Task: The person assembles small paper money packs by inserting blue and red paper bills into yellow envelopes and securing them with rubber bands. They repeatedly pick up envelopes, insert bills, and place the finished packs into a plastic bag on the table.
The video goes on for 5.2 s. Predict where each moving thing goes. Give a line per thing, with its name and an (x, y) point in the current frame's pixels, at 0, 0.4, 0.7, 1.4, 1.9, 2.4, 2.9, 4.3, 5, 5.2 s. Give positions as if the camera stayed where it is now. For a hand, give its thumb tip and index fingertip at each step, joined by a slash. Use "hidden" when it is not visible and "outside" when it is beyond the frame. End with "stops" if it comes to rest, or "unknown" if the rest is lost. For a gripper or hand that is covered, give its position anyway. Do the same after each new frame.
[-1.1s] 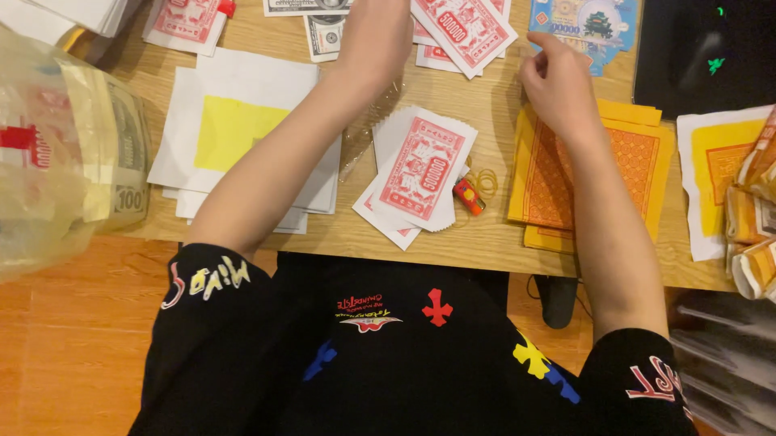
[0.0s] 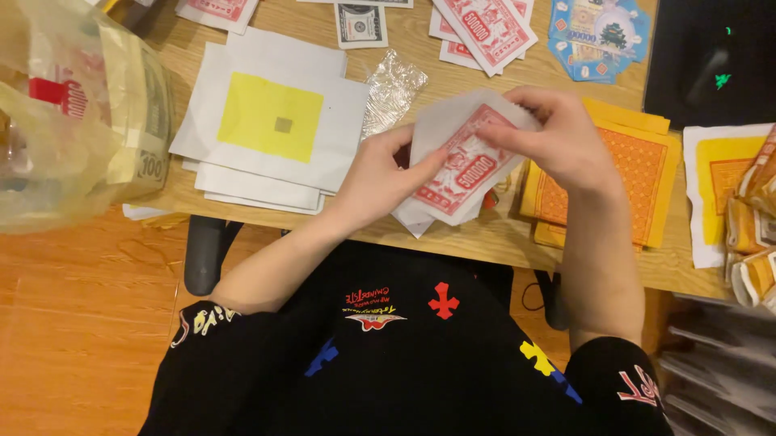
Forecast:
stack of red-and-white paper bills: (467, 161) (497, 137) (498, 141) (498, 145) (493, 151) (495, 155) (494, 186) (481, 187) (366, 89) (368, 92)
red-and-white 500000 paper bill: hidden hidden hidden hidden hidden hidden hidden (531, 133) (486, 29) (483, 19)
left hand: (450, 155)/(433, 149) (450, 113)/(448, 102) (448, 110)/(450, 106) (437, 105)/(431, 91) (453, 112)/(443, 90) (445, 159)/(463, 138) (468, 204)/(490, 185) (464, 166)/(457, 166) (354, 88)/(346, 100) (354, 91)/(354, 93)
right hand: (472, 140)/(480, 113) (483, 152)/(487, 138) (485, 157)/(489, 139) (492, 158)/(489, 146) (487, 163)/(483, 147) (481, 170)/(480, 152) (531, 168)/(529, 79) (599, 117)/(568, 124) (534, 4)/outside outside

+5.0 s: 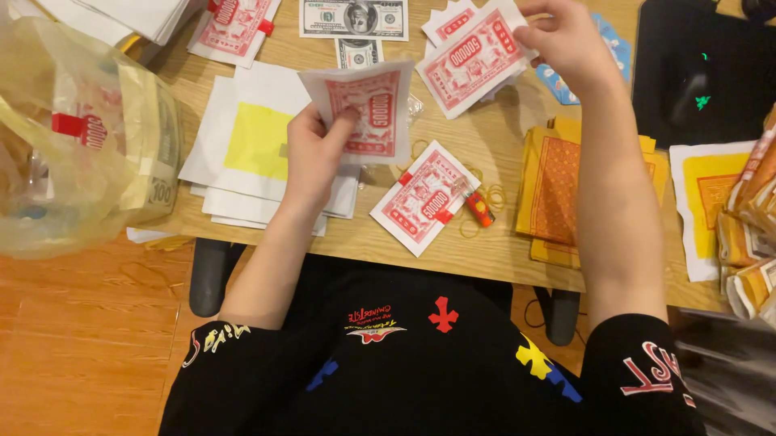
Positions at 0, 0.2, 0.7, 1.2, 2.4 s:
stack of red-and-white paper bills: (364, 113) (365, 114) (381, 105) (488, 144) (356, 114)
left hand: (352, 112)/(345, 124) (353, 116)/(353, 117) (371, 111)/(379, 117) (462, 121)/(470, 119) (330, 102)/(332, 105)
right hand: (520, 33)/(506, 23) (517, 25)/(508, 16) outside/(535, 11) (489, 142)/(494, 134) (410, 255)/(411, 215)

